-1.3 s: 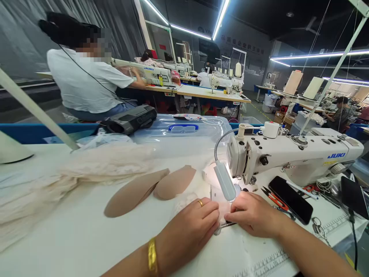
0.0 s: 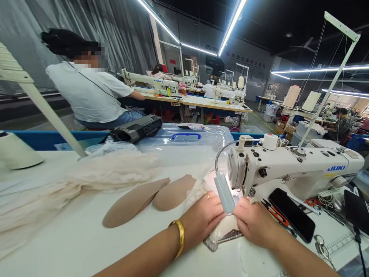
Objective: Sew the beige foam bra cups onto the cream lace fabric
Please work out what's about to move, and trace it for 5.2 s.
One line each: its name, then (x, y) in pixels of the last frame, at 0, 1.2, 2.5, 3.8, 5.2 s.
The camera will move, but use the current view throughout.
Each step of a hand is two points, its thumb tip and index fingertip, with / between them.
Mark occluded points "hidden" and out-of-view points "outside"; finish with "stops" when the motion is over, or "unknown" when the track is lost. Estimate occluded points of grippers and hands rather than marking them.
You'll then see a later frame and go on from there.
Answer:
beige bra cup with cream lace: (224, 219) (191, 273) (202, 272) (228, 238) (232, 217)
left hand: (223, 211)/(227, 218) outside/(191, 252) (195, 259)/(199, 240) (212, 246)/(214, 259) (224, 207)/(227, 217)
right hand: (242, 217)/(236, 222) outside/(217, 236) outside/(233, 230) (244, 213)/(237, 223) (250, 207)/(240, 209)

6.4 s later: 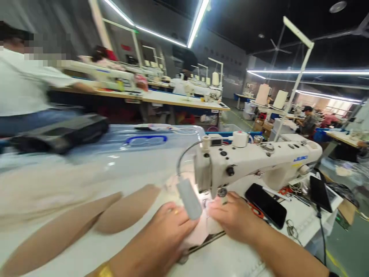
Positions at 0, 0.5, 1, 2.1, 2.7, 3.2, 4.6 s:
beige bra cup with cream lace: (199, 223) (201, 227) (201, 225) (196, 228) (181, 206) (163, 213) (131, 240)
stack of beige foam bra cups: (128, 210) (128, 210) (128, 210) (128, 210) (128, 210) (117, 215) outside
right hand: (216, 216)/(212, 222) (222, 218)/(205, 220) (223, 215)/(209, 216) (219, 225)/(215, 235) (219, 220)/(214, 228) (219, 221)/(214, 229) (215, 223)/(211, 231)

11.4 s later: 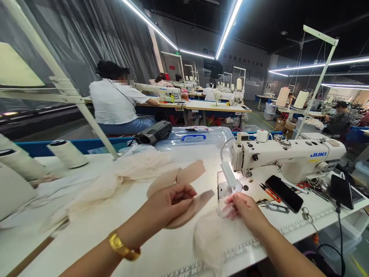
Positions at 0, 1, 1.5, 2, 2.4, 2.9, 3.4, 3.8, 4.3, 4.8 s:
beige foam bra cup: hidden (201, 207) (220, 203) (224, 203) (225, 202) (226, 203) (230, 198) stops
cream lace piece: (213, 235) (192, 193) (220, 210) (222, 213) (223, 213) (224, 213) (230, 204) stops
right hand: (233, 193)/(226, 205) (226, 204)/(218, 211) (238, 201)/(231, 207) (240, 203)/(232, 208) (240, 203)/(233, 210) (241, 204)/(233, 207) (242, 196)/(238, 201) (242, 196)/(241, 201) (245, 198)/(241, 203) (245, 198)/(240, 202)

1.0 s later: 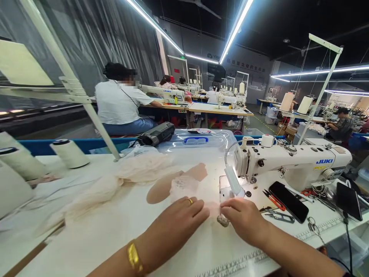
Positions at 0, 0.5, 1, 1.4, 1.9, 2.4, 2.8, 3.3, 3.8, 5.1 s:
beige foam bra cup: (205, 214) (223, 210) (228, 210) (229, 209) (229, 210) (234, 204) (234, 203) (235, 203) (235, 203) (208, 239)
cream lace piece: (195, 199) (222, 217) (225, 221) (225, 220) (226, 221) (233, 211) (233, 210) (234, 211) (234, 210) (204, 233)
left hand: (199, 218)/(197, 227) (218, 210)/(219, 220) (224, 209)/(230, 215) (225, 208)/(230, 216) (225, 210)/(231, 212) (229, 200)/(232, 205) (231, 197)/(235, 202) (232, 198)/(237, 202) (232, 197)/(237, 202) (209, 240)/(219, 234)
right hand: (229, 211)/(221, 218) (241, 207)/(234, 214) (243, 210)/(235, 216) (243, 210)/(236, 218) (244, 210)/(236, 214) (245, 203)/(241, 208) (245, 202)/(244, 208) (248, 205)/(244, 210) (248, 205)/(242, 209) (224, 249)/(230, 222)

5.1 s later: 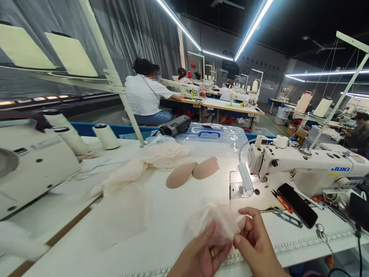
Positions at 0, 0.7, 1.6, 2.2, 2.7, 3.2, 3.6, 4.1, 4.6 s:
beige foam bra cup: (222, 227) (235, 238) (230, 224) (241, 215) (242, 209) (242, 205) (241, 199) (242, 198) (244, 193)
cream lace piece: (216, 221) (225, 234) (225, 225) (237, 228) (240, 224) (241, 220) (241, 214) (241, 209) (246, 201)
left hand: (221, 228)/(229, 225) (227, 219)/(221, 203) (231, 205)/(234, 206) (232, 224)/(234, 220) (233, 220)/(231, 222) (232, 213)/(233, 217) (231, 205)/(230, 209) unknown
right hand: (234, 239)/(239, 215) (244, 237)/(246, 211) (238, 251)/(247, 206) (252, 202)/(248, 209) (255, 198)/(247, 202) (255, 199)/(247, 203) (252, 203)/(247, 212) (256, 204)/(254, 212) (260, 195)/(254, 196)

